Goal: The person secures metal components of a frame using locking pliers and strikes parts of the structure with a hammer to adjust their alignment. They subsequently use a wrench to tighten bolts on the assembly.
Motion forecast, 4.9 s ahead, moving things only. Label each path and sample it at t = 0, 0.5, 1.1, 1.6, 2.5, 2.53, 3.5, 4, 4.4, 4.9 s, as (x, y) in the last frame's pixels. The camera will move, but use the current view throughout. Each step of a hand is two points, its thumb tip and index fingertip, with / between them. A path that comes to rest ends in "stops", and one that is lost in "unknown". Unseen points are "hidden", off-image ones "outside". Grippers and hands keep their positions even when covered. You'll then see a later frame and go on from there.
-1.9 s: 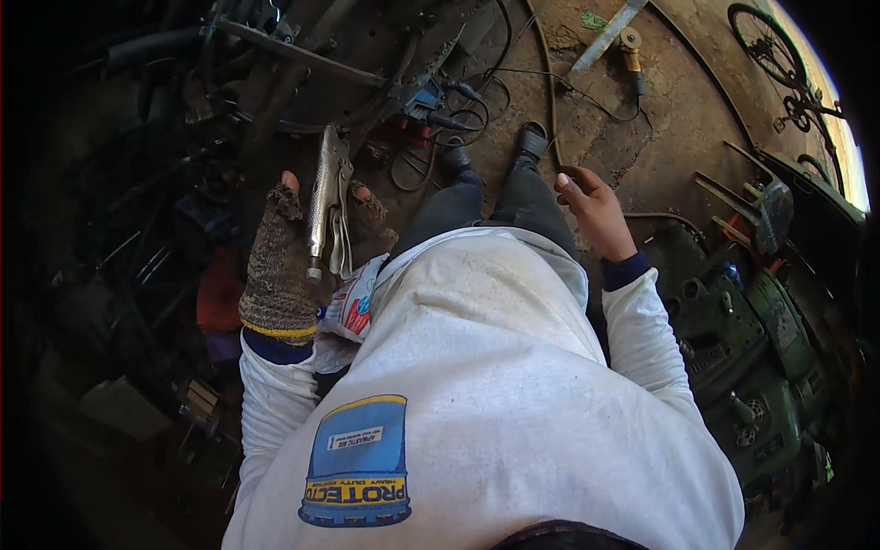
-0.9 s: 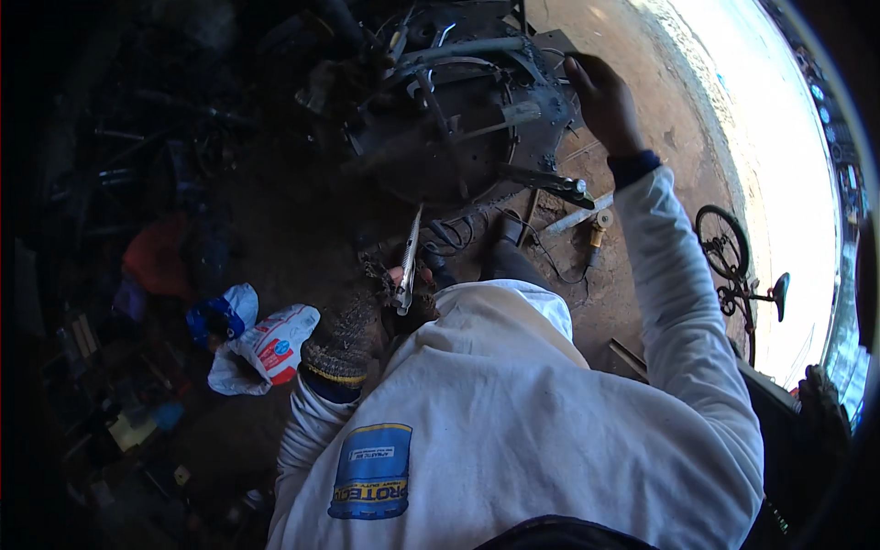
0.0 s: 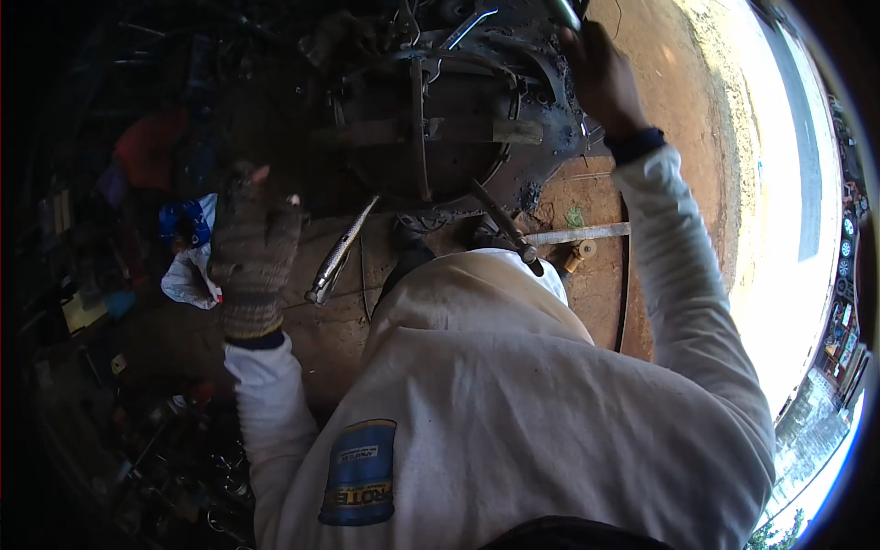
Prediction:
steel hammer with pipe handle: (561, 11) (551, 160) (549, 168) (591, 173) (685, 270) (673, 276) (541, 173) (547, 172) (605, 123) (176, 106)
left hand: (290, 213)/(275, 181) (326, 125)/(323, 122) (330, 128)/(318, 120) (317, 131)/(308, 121) (309, 130)/(302, 123) (310, 130)/(303, 123) (315, 131)/(306, 119) (316, 130)/(307, 117) (287, 123)/(280, 105) (233, 147)/(221, 117)
right hand: (556, 45)/(565, 39) (555, 214)/(556, 227) (558, 228)/(567, 223) (576, 223)/(569, 231) (581, 249)/(572, 227) (572, 242)/(568, 227) (540, 227)/(550, 238) (547, 222)/(559, 234) (600, 189)/(581, 188) (466, 106)/(451, 58)

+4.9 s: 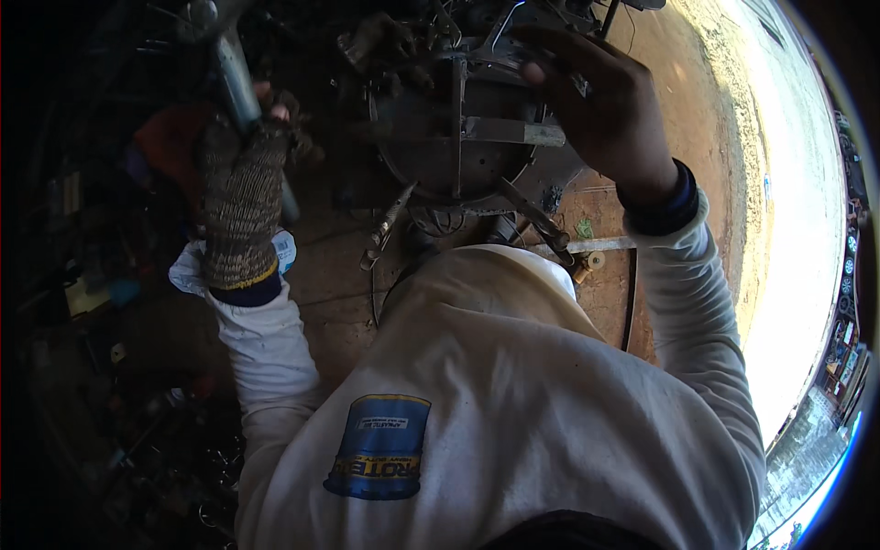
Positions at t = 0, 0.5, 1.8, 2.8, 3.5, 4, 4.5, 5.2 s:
steel hammer with pipe handle: (231, 69) (316, 153) (175, 167) (342, 150) (481, 158) (578, 177) (565, 167) (583, 51)
left hand: (291, 113)/(278, 85) (330, 210)/(327, 199) (295, 184)/(289, 170) (332, 207)/(323, 192) (475, 4)/outside (388, 139)/(378, 110) (384, 127)/(375, 102) (300, 54)/(333, 31)
right hand: (520, 103)/(511, 58) (544, 151)/(546, 124) (548, 147)/(551, 124) (549, 145)/(552, 125) (653, 96)/(675, 54) (590, 211)/(588, 215) (577, 193)/(567, 213) (600, 78)/(575, 44)

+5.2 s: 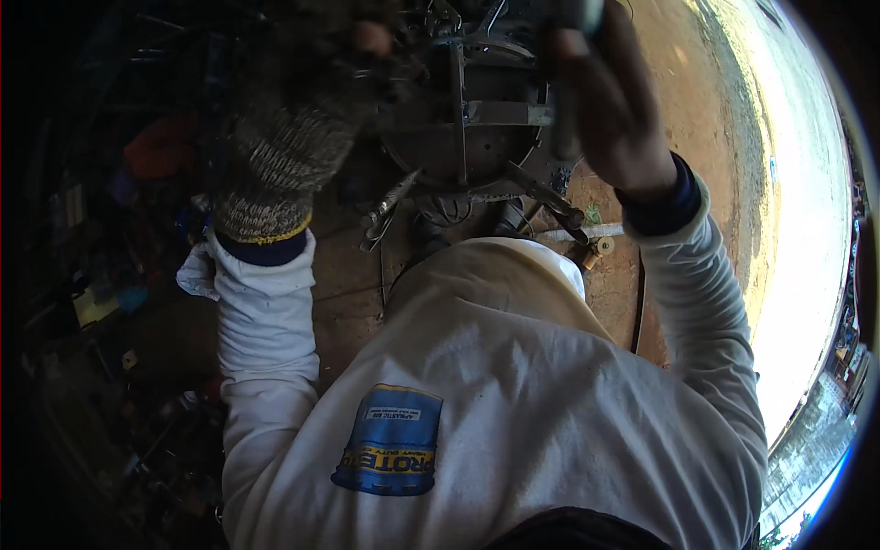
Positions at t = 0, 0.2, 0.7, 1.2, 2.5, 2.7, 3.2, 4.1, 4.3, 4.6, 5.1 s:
steel hammer with pipe handle: (575, 27) (277, 40) (345, 143) (346, 145) (398, 19) (376, 23) stops
left hand: (282, 52)/(314, 26) (260, 78)/(292, 49) (343, 182)/(331, 170) (346, 188)/(335, 178) (332, 55)/(325, 38) (334, 139)/(319, 114) (361, 146)/(343, 108) (351, 166)/(322, 128) (333, 180)/(305, 149) (322, 201)/(301, 178) (300, 229)/(295, 213)
right hand: (592, 48)/(562, 15) (495, 64)/(462, 20) (550, 127)/(548, 99) (549, 129)/(547, 99) (598, 156)/(613, 138) (564, 137)/(577, 108) (578, 153)/(602, 131) (586, 226)/(594, 219) (587, 211)/(594, 205) (621, 180)/(623, 175) (590, 133)/(595, 119)

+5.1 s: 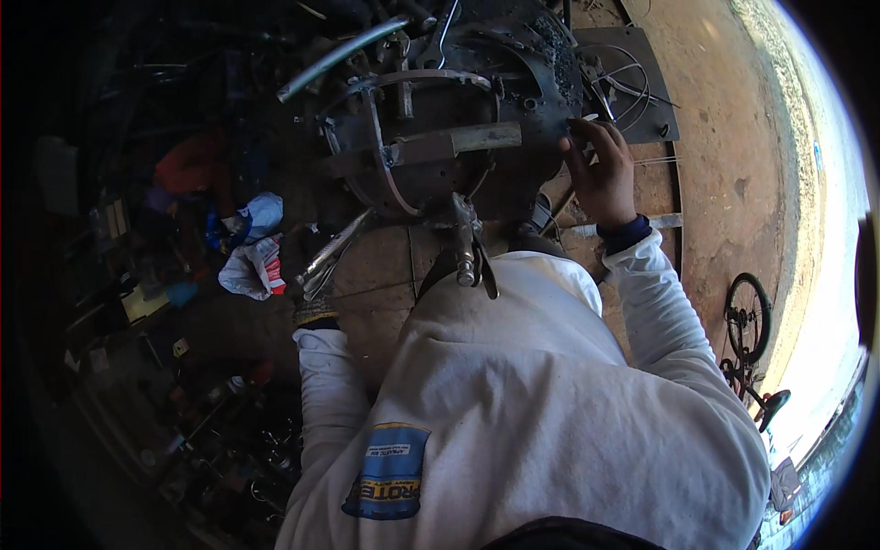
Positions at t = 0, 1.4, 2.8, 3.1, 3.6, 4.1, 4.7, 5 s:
left hand: (310, 242)/(307, 228) (330, 176)/(321, 153) (353, 182)/(326, 154) (354, 181)/(327, 158) (355, 185)/(332, 166) (358, 175)/(328, 151) (361, 170)/(336, 151) (353, 178)/(328, 159)
right hand: (569, 142)/(576, 124) (608, 196)/(620, 190) (464, 160)/(437, 117) (462, 154)/(423, 128) (427, 146)/(405, 135) (429, 147)/(398, 133) (446, 139)/(421, 129) (454, 140)/(415, 136)

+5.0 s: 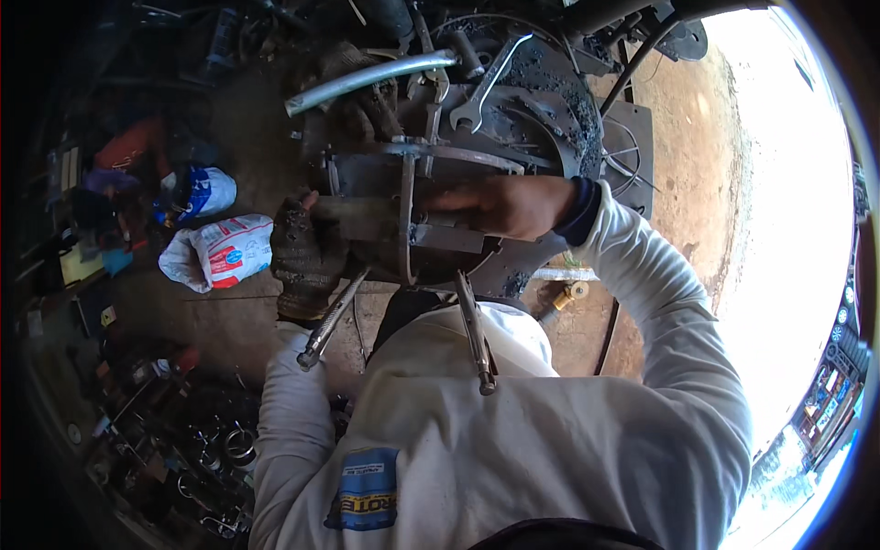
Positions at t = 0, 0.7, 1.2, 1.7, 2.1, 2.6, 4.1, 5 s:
open-end wrench: (490, 80) (490, 80) (486, 118) (428, 162) (439, 177) (431, 168) (435, 170) (449, 144)
left hand: (337, 222)/(313, 195) (336, 227)/(305, 201) (326, 223)/(302, 201) (345, 223)/(310, 196) (338, 221)/(312, 195) (337, 226)/(308, 199) (313, 274)/(295, 271) (445, 266)/(402, 237)
right hand: (466, 224)/(426, 208) (513, 62)/(490, 37) (523, 94)/(510, 85) (449, 127)/(440, 126) (460, 146)/(452, 143) (462, 139)/(447, 114) (478, 127)/(463, 103) (482, 32)/(478, 43)

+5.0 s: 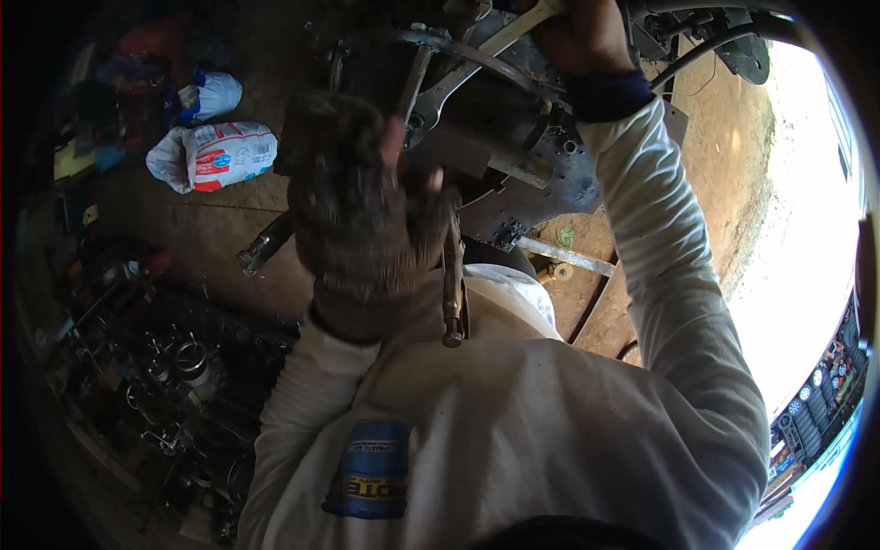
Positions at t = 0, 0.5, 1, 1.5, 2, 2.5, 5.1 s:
open-end wrench: (474, 63) (424, 54) (476, 76) (456, 69) (460, 73) (468, 74) hidden
left hand: (437, 180)/(395, 134) (438, 148)/(403, 106) (402, 139)/(383, 114) (420, 134)/(382, 98) (425, 147)/(374, 98) (429, 157)/(380, 101) (414, 133)/(389, 98)
right hand: outside outside outside outside outside outside (432, 135)/(382, 125)

